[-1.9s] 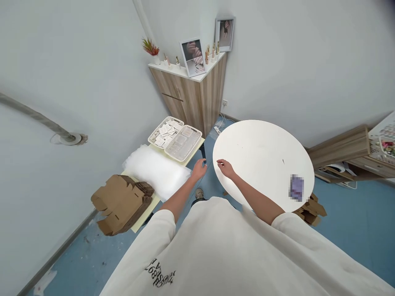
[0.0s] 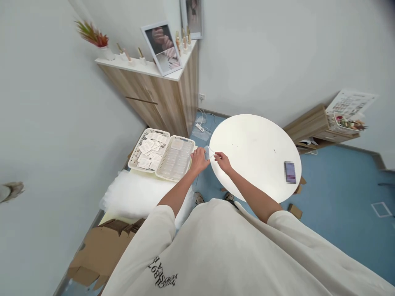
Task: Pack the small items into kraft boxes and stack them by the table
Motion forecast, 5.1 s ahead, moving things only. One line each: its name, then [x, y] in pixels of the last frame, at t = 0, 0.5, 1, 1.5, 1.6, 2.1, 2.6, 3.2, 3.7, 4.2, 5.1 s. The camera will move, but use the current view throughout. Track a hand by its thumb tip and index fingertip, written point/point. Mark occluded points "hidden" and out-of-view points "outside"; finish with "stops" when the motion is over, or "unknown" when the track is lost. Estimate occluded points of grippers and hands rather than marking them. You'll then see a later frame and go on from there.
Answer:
small clear plastic case: [208, 153] [245, 167] [250, 173] [250, 172] [251, 172] [251, 170] [252, 170] [251, 171] [250, 170] [250, 171] [254, 169]
left hand: [208, 160]/[206, 153] [246, 174]/[246, 166] [252, 179]/[249, 171] [251, 180]/[249, 172] [251, 179]/[249, 172] [250, 169]/[249, 167] [250, 168]/[249, 168] [250, 169]/[250, 169] [250, 170]/[250, 168] [248, 173]/[245, 168] [254, 176]/[252, 172]
right hand: [216, 156]/[215, 154] [252, 167]/[249, 167] [258, 174]/[256, 170] [259, 178]/[257, 174] [259, 177]/[257, 174] [260, 171]/[257, 169] [261, 169]/[257, 170] [260, 172]/[255, 171] [259, 174]/[254, 172] [259, 174]/[255, 171] [261, 177]/[258, 173]

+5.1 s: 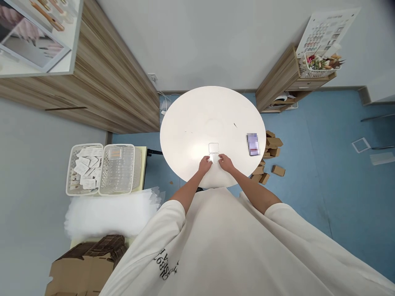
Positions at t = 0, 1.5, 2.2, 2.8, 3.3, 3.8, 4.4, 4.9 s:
card of pink press-on nails: hidden hidden hidden [44, 172] [135, 168] [198, 168] [213, 167] [217, 163]
left hand: [212, 163]/[210, 158] [92, 183]/[90, 178] [84, 168]/[79, 165] [107, 159]/[93, 149] [167, 162]/[163, 149] [199, 157]/[200, 153] [209, 162]/[207, 162] [211, 165]/[210, 162]
right hand: [220, 161]/[218, 156] [125, 177]/[123, 176] [113, 175]/[112, 174] [126, 164]/[126, 163] [169, 158]/[172, 153] [207, 159]/[206, 155] [218, 159]/[217, 155] [223, 163]/[222, 159]

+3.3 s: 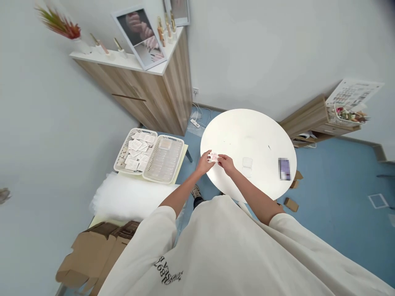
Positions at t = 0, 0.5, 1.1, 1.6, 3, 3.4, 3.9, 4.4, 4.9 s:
card of pink press-on nails: [214, 157] [245, 171] [251, 175] [253, 175] [250, 167] stops
left hand: [215, 162]/[213, 150] [241, 166]/[242, 163] [246, 174]/[245, 173] [245, 177]/[244, 174] [247, 165]/[244, 159] [248, 163]/[244, 156] [248, 169]/[247, 164] [244, 176]/[245, 169] [240, 184]/[247, 175]
right hand: [218, 159]/[219, 156] [248, 170]/[246, 166] [255, 173]/[254, 169] [258, 178]/[256, 174] [254, 168]/[253, 161] [257, 162]/[255, 159] [262, 164]/[256, 163] [254, 177]/[253, 171] [254, 185]/[251, 174]

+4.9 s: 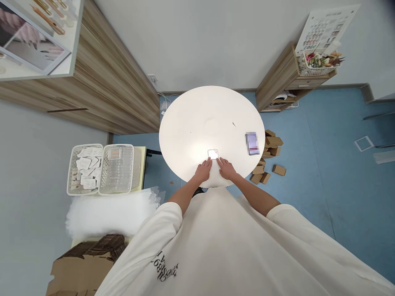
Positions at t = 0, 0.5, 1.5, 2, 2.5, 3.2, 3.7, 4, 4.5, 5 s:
translucent bubble wrap sheet: hidden hidden hidden hidden [106, 217] [106, 217] [105, 216] [126, 211] [177, 182] [185, 171]
left hand: [207, 172]/[213, 161] [209, 168]/[214, 156] [193, 183]/[191, 172] [161, 207]/[159, 195] [141, 227]/[139, 215] [137, 226]/[132, 215] [137, 230]/[131, 217] [150, 227]/[148, 215] [175, 202]/[176, 191] [199, 180]/[199, 170]
right hand: [221, 169]/[217, 159] [220, 167]/[217, 155] [207, 174]/[204, 166] [172, 195]/[170, 187] [149, 211]/[148, 205] [135, 213]/[133, 210] [124, 212]/[131, 205] [144, 202]/[145, 197] [182, 178]/[184, 171] unknown

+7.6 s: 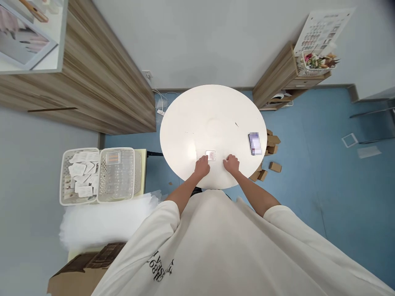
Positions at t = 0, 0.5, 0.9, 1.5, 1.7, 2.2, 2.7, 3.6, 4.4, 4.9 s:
left hand: [208, 166]/[209, 157] [207, 162]/[208, 153] [206, 162]/[207, 157] [210, 161]/[209, 151] [210, 160]/[210, 150] [209, 159]/[209, 150] [206, 158]/[209, 152] [210, 159]/[214, 152] [211, 167]/[212, 162] [207, 154]/[209, 151]
right hand: [225, 160]/[227, 160] [216, 163]/[215, 162] [217, 163]/[217, 155] [222, 171]/[220, 167] [222, 170]/[220, 167] [222, 167]/[220, 168] [221, 157]/[220, 156] [223, 154]/[221, 150] [218, 166]/[213, 163] [214, 152]/[210, 150]

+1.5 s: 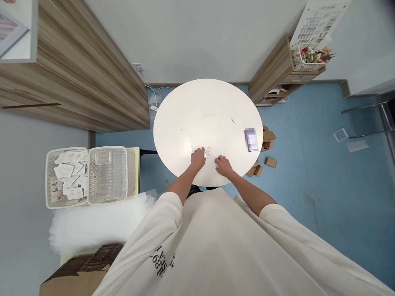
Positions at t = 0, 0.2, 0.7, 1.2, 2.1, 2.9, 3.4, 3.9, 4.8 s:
translucent bubble wrap sheet: [208, 151] [208, 151] [208, 151] [205, 146] [208, 144] [205, 151] [202, 146] [203, 145] [204, 149]
left hand: [205, 158]/[204, 148] [205, 157]/[205, 147] [204, 156]/[204, 147] [202, 156]/[204, 150] [205, 156]/[210, 149] [207, 165]/[207, 159] [202, 151]/[204, 149] [201, 155]/[204, 145] [204, 158]/[209, 148]
right hand: [218, 168]/[216, 164] [218, 167]/[216, 164] [218, 164]/[216, 165] [216, 153]/[215, 153] [218, 151]/[216, 147] [214, 163]/[209, 161] [209, 149]/[206, 147] [210, 147]/[210, 142] [216, 153]/[217, 150]

